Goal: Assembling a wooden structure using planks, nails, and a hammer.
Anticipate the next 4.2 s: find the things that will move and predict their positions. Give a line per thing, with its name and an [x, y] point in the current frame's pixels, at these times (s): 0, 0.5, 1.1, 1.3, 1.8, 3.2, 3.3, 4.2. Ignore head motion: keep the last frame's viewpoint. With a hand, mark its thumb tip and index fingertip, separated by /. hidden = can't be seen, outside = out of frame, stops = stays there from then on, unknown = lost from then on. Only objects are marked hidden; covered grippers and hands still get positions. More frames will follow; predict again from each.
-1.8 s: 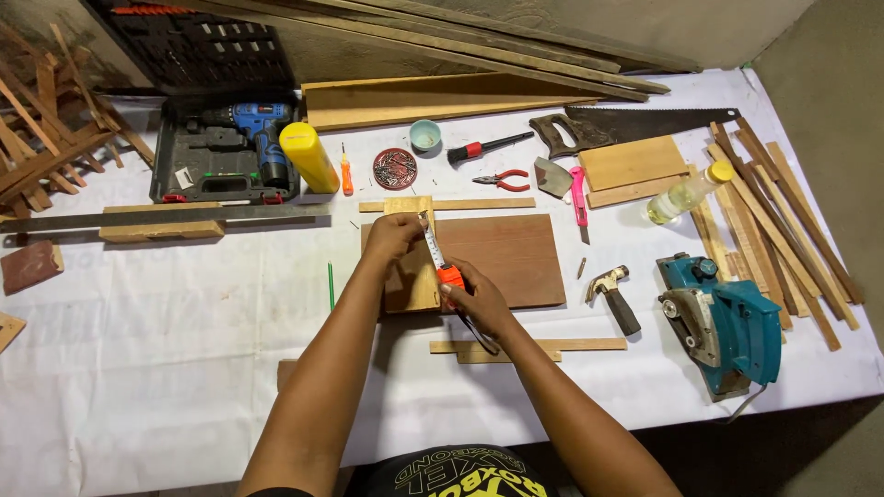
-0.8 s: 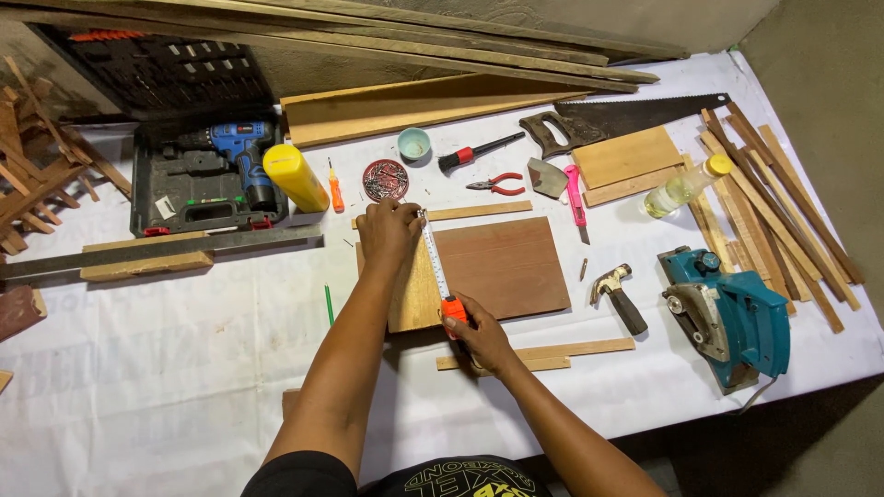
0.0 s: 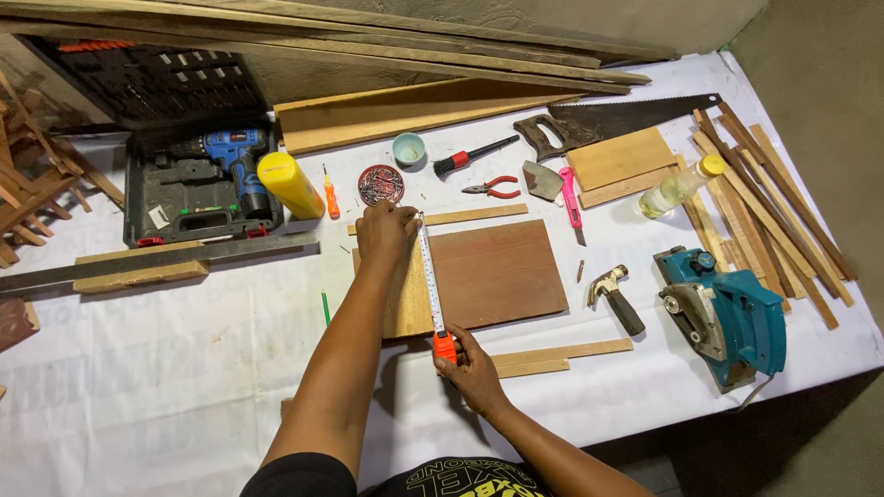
orange tape measure: [445, 349] [453, 334] [323, 297] [300, 322] [286, 329] [267, 345] stops
left hand: [420, 223]/[413, 212] [421, 219]/[414, 210] [309, 274]/[323, 272] [284, 312]/[287, 309] [270, 325]/[260, 302] [369, 220]/[357, 209] [369, 197]/[359, 189] [362, 159]/[362, 162]
right hand: [435, 362]/[445, 325] [445, 345]/[453, 315] [301, 320]/[313, 278] [274, 352]/[285, 306] [273, 364]/[260, 318] [413, 219]/[417, 207] [403, 200]/[406, 190] [387, 163]/[390, 163]

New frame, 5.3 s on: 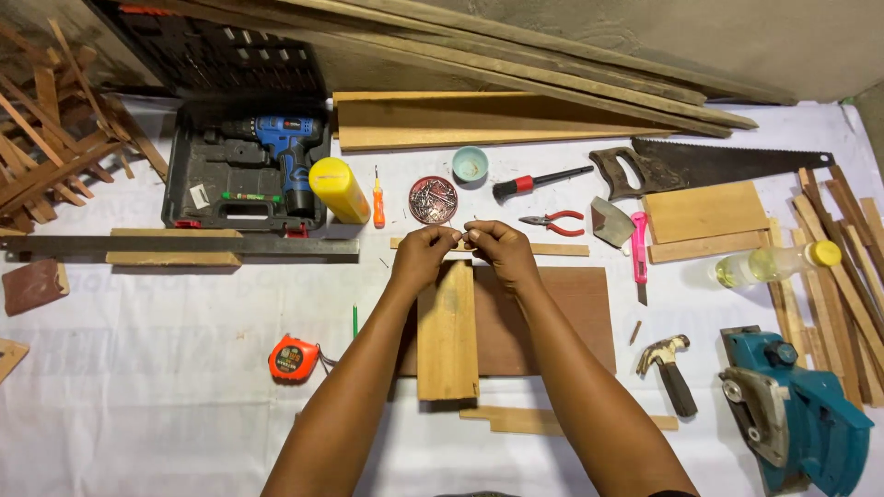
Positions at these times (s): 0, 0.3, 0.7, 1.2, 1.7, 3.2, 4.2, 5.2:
claw hammer with black grip: [670, 373] [670, 373] [670, 373] [670, 373] [670, 373] [651, 340] [486, 287] [488, 291]
light wooden plank with nails: [447, 331] [449, 330] [448, 337] [447, 337] [447, 339] [463, 373] [445, 353] [448, 350]
small metal nail: [463, 236] [475, 268] [471, 276] [465, 273] [467, 279] [485, 312] hidden hidden
left hand: [458, 237]/[456, 238] [474, 301]/[462, 252] [475, 305]/[463, 258] [473, 305]/[463, 259] [472, 306]/[463, 260] [652, 353]/[656, 332] [462, 291]/[457, 284] [465, 288]/[458, 283]
right hand: [472, 232]/[467, 225] [481, 266]/[477, 261] [476, 274]/[475, 271] [470, 277]/[471, 269] [469, 281]/[473, 271] [660, 375]/[679, 346] [478, 313]/[492, 287] [482, 316]/[496, 286]

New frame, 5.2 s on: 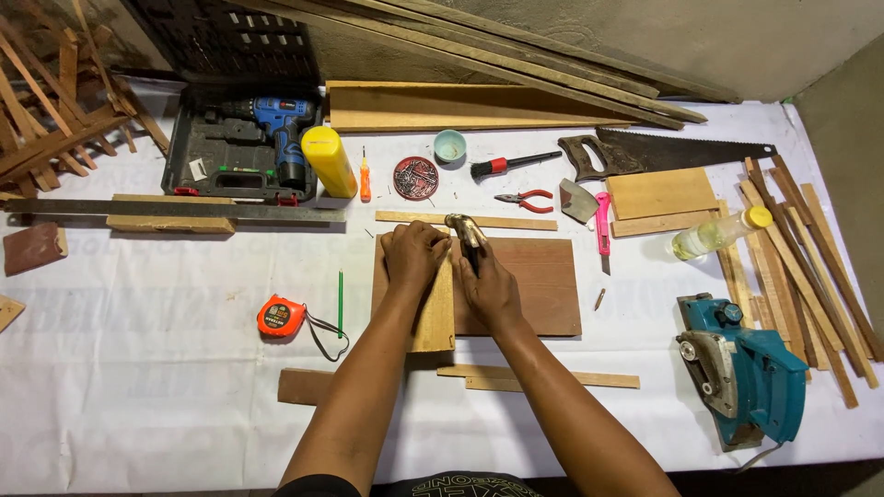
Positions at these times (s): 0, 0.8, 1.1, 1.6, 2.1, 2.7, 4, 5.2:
claw hammer with black grip: [470, 240] [613, 302] [630, 313] [631, 329] stops
light wooden plank with nails: [434, 298] [425, 296] [425, 296] [425, 296] [424, 287] [451, 290] [450, 281] [432, 286]
plain light wooden plank: [452, 295] [452, 295] [452, 295] hidden hidden [479, 290] [483, 279] hidden
small metal nail: hidden hidden hidden hidden [441, 234] [468, 235] [472, 226] [455, 227]
left hand: [450, 243]/[443, 239] [595, 305]/[595, 289] [607, 318]/[609, 305] [524, 279]/[519, 258] [420, 281]/[406, 269] [442, 285]/[430, 269] [436, 272]/[426, 257] [436, 241]/[403, 199]
right hand: [464, 258]/[476, 232] [605, 324]/[622, 302] [621, 338]/[634, 317] [528, 297]/[527, 268] [446, 290]/[451, 272] [480, 288]/[472, 281] [482, 277]/[478, 262] [451, 279]/[464, 252]

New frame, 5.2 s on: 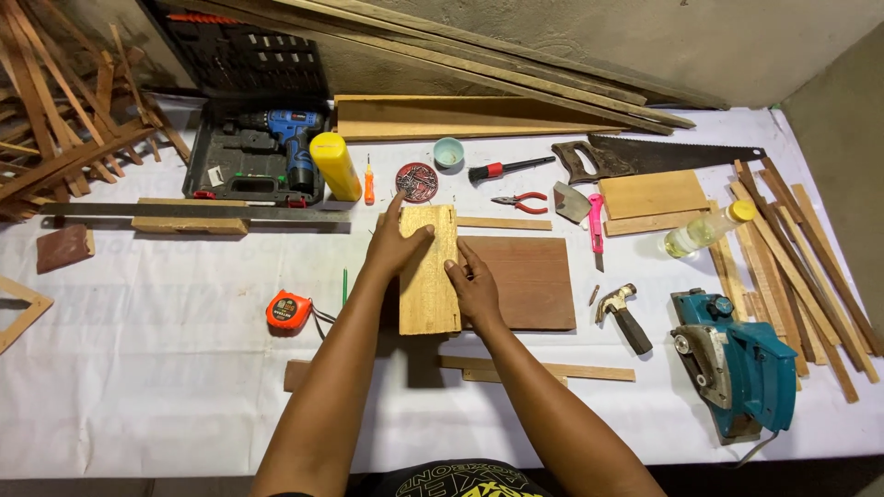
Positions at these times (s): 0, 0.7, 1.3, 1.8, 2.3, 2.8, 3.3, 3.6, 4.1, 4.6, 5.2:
light wooden plank with nails: [428, 271] [428, 271] [429, 270] [435, 270] [436, 267] [438, 267] [436, 268] [434, 268] [431, 267] [418, 272] [411, 278]
left hand: [432, 229]/[401, 191] [447, 228]/[445, 210] [449, 231]/[444, 209] [449, 224]/[440, 203] [446, 219]/[441, 203] [445, 219]/[440, 202] [446, 221]/[438, 202] [445, 222]/[436, 203] [446, 221]/[434, 201] [432, 226]/[423, 204] [428, 239]/[429, 219]
right hand: [446, 266]/[459, 241] [447, 269]/[455, 242] [447, 323]/[468, 269] [468, 329]/[469, 277] [464, 318]/[467, 274] [466, 330]/[467, 275] [462, 325]/[467, 277] [452, 329]/[470, 275] [454, 278]/[461, 247] [434, 282]/[441, 252] [428, 293]/[431, 268]

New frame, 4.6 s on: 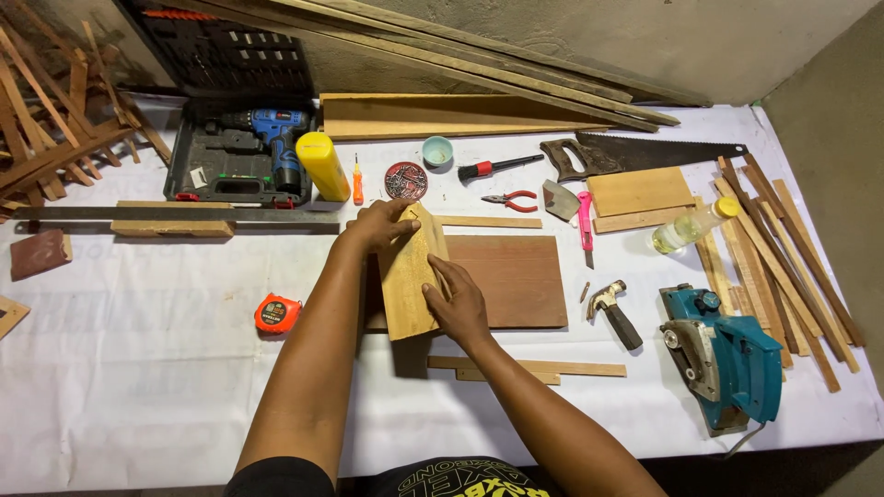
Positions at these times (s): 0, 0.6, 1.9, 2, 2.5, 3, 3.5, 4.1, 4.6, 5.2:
claw hammer with black grip: [613, 313] [613, 313] [605, 290] [599, 284] [507, 273] [497, 279] stops
light wooden plank with nails: [407, 275] [400, 281] [396, 287] [396, 287] [396, 287] [390, 279] [387, 275] [404, 265] [412, 259] [418, 261]
small metal nail: hidden hidden [413, 233] [413, 233] [413, 233] [400, 226] [390, 220] [401, 205] [415, 200] hidden
left hand: [420, 227]/[410, 204] [417, 239]/[417, 219] [580, 294]/[583, 279] [576, 286]/[579, 273] [486, 273]/[490, 266] [404, 252]/[357, 224] [411, 262]/[378, 214] [428, 242]/[393, 199] [439, 242]/[400, 194] [434, 215]/[425, 192]
right hand: [425, 285]/[430, 254] [418, 295]/[421, 270] [598, 314]/[599, 288] [587, 310]/[590, 285] [495, 294]/[500, 269] [417, 274]/[427, 251] [415, 284]/[434, 257] [432, 288]/[432, 256] [457, 265]/[438, 252] [439, 280]/[448, 244]

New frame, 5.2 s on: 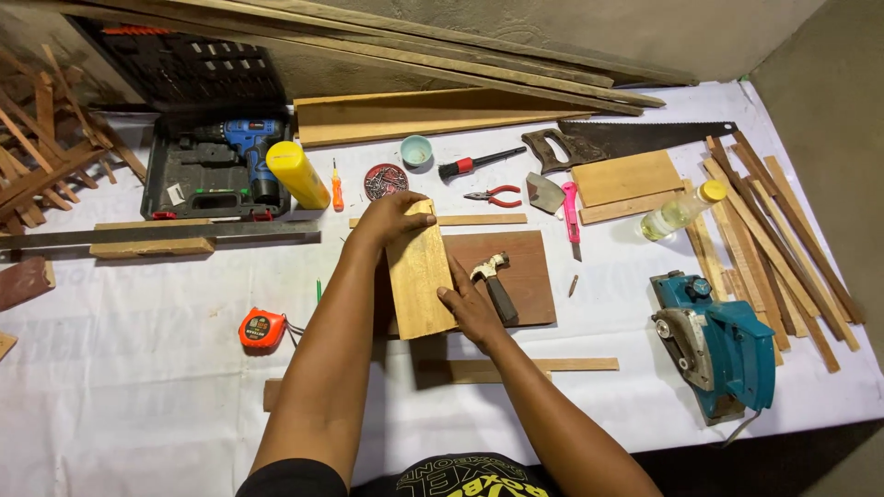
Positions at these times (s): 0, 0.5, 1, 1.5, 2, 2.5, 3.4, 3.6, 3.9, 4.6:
left hand: [434, 222]/[424, 199] [425, 222]/[417, 206] [413, 225]/[409, 208] stops
right hand: [441, 289]/[450, 251] [456, 339]/[457, 290] [467, 335]/[456, 287] [463, 327]/[460, 285] stops

